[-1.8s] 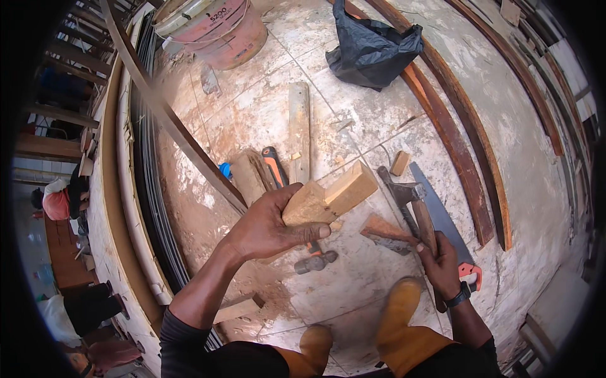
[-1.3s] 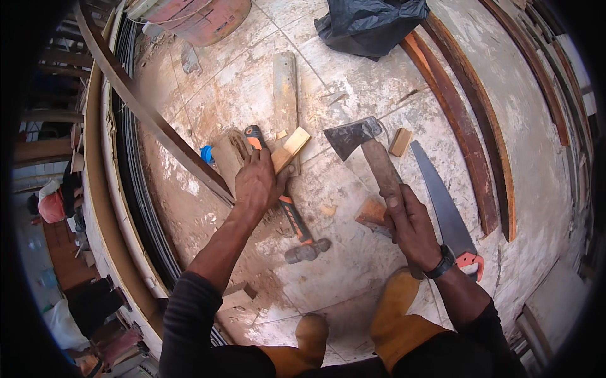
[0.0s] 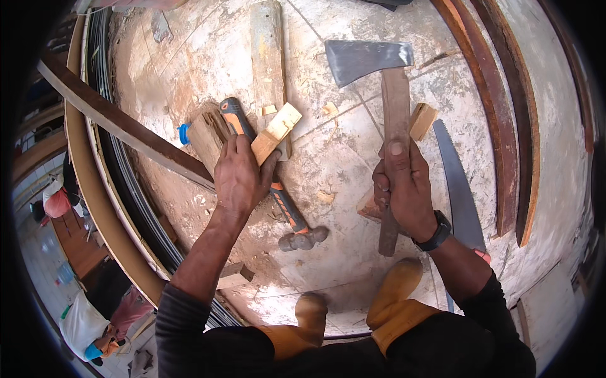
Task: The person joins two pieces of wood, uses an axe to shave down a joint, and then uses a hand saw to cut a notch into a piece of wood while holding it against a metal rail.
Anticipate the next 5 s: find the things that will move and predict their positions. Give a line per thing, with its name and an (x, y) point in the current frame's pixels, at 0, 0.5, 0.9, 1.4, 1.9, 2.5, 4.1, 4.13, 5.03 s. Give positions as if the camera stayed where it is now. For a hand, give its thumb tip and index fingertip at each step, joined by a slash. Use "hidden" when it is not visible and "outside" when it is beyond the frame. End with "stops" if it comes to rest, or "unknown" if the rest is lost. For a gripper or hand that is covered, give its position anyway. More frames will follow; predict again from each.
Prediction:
notched light wood piece: (264, 146) (266, 152) (260, 150) (264, 158) (257, 162) (240, 236) outside outside (317, 365)
axe with wooden handle: (396, 115) (362, 131) (336, 147) (333, 156) (329, 157) (407, 227) (384, 294) stops
left hand: (274, 156)/(250, 150) (273, 163)/(251, 157) (271, 155)/(247, 149) (272, 165)/(250, 159) (266, 167)/(244, 159) (260, 269)/(253, 218) outside/(292, 350) outside/(291, 347) (286, 371)/(282, 331)
right hand: (383, 145)/(373, 163) (365, 159)/(363, 173) (355, 159)/(356, 172) (339, 176)/(346, 184) (338, 178)/(345, 188) (411, 263)/(426, 240) outside outside (386, 370)/outside

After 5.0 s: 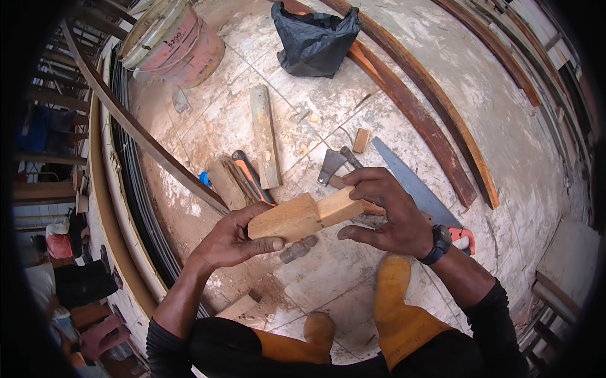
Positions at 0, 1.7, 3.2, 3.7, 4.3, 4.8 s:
notched light wood piece: (298, 216) (286, 134) (270, 115) stops
hand saw with red handle: (423, 197) (507, 272) (323, 169) (349, 181) (345, 174) (318, 152)
left hand: (280, 244)/(277, 218) (293, 145)/(272, 140) (274, 126)/(263, 116) (278, 121)/(263, 110) (277, 120)/(265, 109) (276, 124)/(261, 115)
right hand: (352, 227)/(356, 196) (486, 268)/(497, 255) (328, 195)/(335, 195) (351, 209)/(360, 213) (344, 192)/(355, 202) (323, 186)/(330, 181)

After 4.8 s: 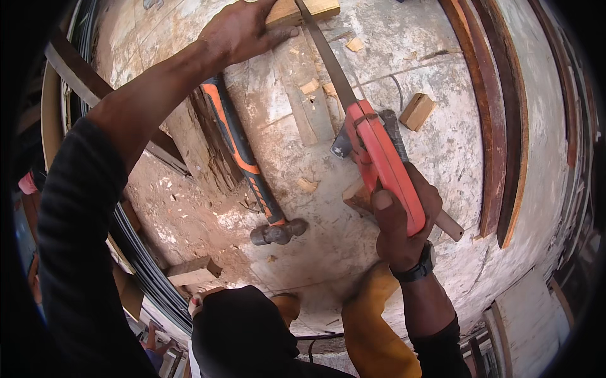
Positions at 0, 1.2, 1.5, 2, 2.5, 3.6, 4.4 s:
notched light wood piece: (287, 12) (224, 50) (232, 48) (300, 7) (293, 7) (328, 19) (326, 50)
axe with wooden handle: (417, 200) (417, 200) (417, 200) (417, 200) (417, 200) (417, 200) (388, 170)
hand saw with red handle: (352, 106) (402, 176) (398, 188) (380, 148) (373, 158) (448, 249) (471, 207)
left hand: (291, 33)/(265, 10) (294, 26)/outside (300, 28)/outside (289, 29)/outside (294, 30)/(277, 0) (385, 82)/(332, 26) (335, 95)/(286, 42)
right hand: (372, 223)/(383, 206) (414, 279)/(406, 270) (415, 291)/(413, 277) (406, 248)/(405, 237) (391, 269)/(399, 252) (432, 358)/(442, 345) (457, 248)/(471, 220)

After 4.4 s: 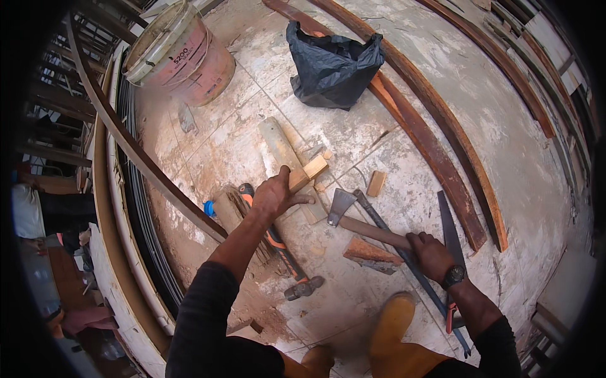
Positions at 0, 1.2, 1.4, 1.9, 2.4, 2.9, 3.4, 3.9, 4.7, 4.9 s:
notched light wood piece: (298, 178) (283, 155) (280, 159) (279, 159) (280, 159) (273, 159) (276, 164) (276, 164) (268, 171) (272, 163)
axe with wooden handle: (372, 232) (348, 160) (381, 129) (339, 167) (385, 131) (355, 136) (337, 172) (364, 144) (344, 146) (332, 171)
left hand: (307, 196)/(282, 177) (287, 167)/(272, 159) (286, 170)/(271, 161) (282, 168)/(269, 163) (283, 170)/(271, 162) (275, 168)/(262, 161) (279, 173)/(266, 165) (275, 175)/(263, 166) (269, 181)/(257, 169) (271, 180)/(259, 168)
right hand: (411, 256)/(412, 235) (342, 170)/(344, 176) (351, 157)/(351, 164) (334, 173)/(338, 177) (343, 163)/(345, 166) (341, 153)/(342, 161) (334, 174)/(337, 176) (338, 166)/(341, 169) (334, 165)/(338, 171) (331, 179)/(337, 184)

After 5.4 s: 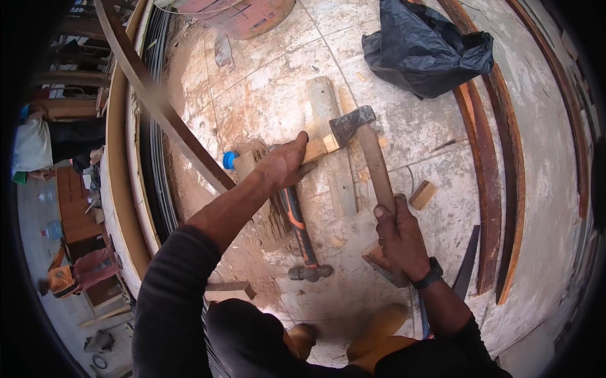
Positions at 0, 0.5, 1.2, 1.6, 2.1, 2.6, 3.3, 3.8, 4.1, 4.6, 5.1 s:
notched light wood piece: (314, 149) (283, 161) (194, 216) (208, 237) (192, 250) (195, 251) (214, 243) (199, 238) (204, 240) (215, 245) (211, 235)
axe with wooden handle: (377, 168) (403, 236) (261, 288) (217, 275) (212, 271) (224, 270) (194, 284) (220, 293) (231, 290) (202, 292) (226, 275)
left hand: (312, 170)/(303, 151) (290, 178)/(279, 153) (214, 222)/(193, 207) (222, 244)/(210, 230) (163, 241)/(171, 234) (171, 241)/(178, 242) (177, 235)/(181, 238) (183, 231)/(184, 233) (185, 231)/(190, 234) (177, 231)/(180, 234) (185, 230)/(191, 232)
right hand: (380, 215)/(381, 215) (388, 283)/(390, 269) (269, 340)/(284, 322) (228, 316)/(239, 301) (231, 312)/(242, 303) (239, 315)/(249, 303) (214, 333)/(228, 319) (223, 328)/(235, 317) (226, 329)/(238, 317) (225, 339)/(239, 324) (239, 319)/(250, 306)

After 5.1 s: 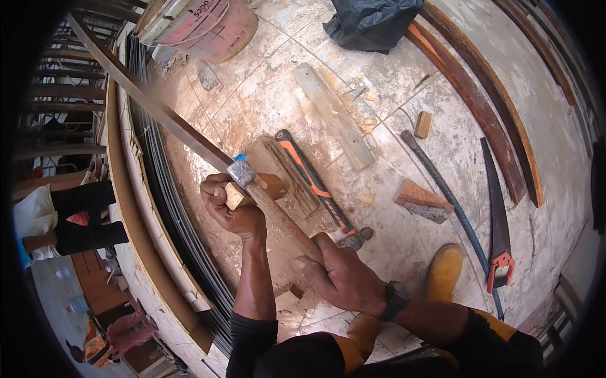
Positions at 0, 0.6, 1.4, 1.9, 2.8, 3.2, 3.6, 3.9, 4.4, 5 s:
notched light wood piece: (246, 194) (250, 192) (244, 197) (245, 196) (256, 198) (259, 184) (258, 193) (250, 193) (227, 221) outside
axe with wooden handle: (275, 213) (307, 204) (277, 194) (278, 210) (297, 163) (303, 192) (294, 178) (284, 188) (267, 225) (243, 342)
left hand: (216, 193)/(222, 197) (214, 191)/(222, 195) (220, 193)/(227, 197) (213, 190)/(220, 192) (219, 199)/(228, 200) (226, 185)/(233, 187) (226, 193)/(234, 194) (216, 196)/(227, 200) (198, 225)/(204, 226) (164, 318)/(198, 343)
right hand: (304, 266)/(312, 247) (314, 269)/(324, 247) (316, 267)/(321, 249) (310, 265)/(320, 246) (320, 246)/(329, 236) (330, 241)/(337, 228) (330, 242)/(332, 226) (329, 257)/(334, 241) (303, 281)/(318, 264) outside/(273, 354)

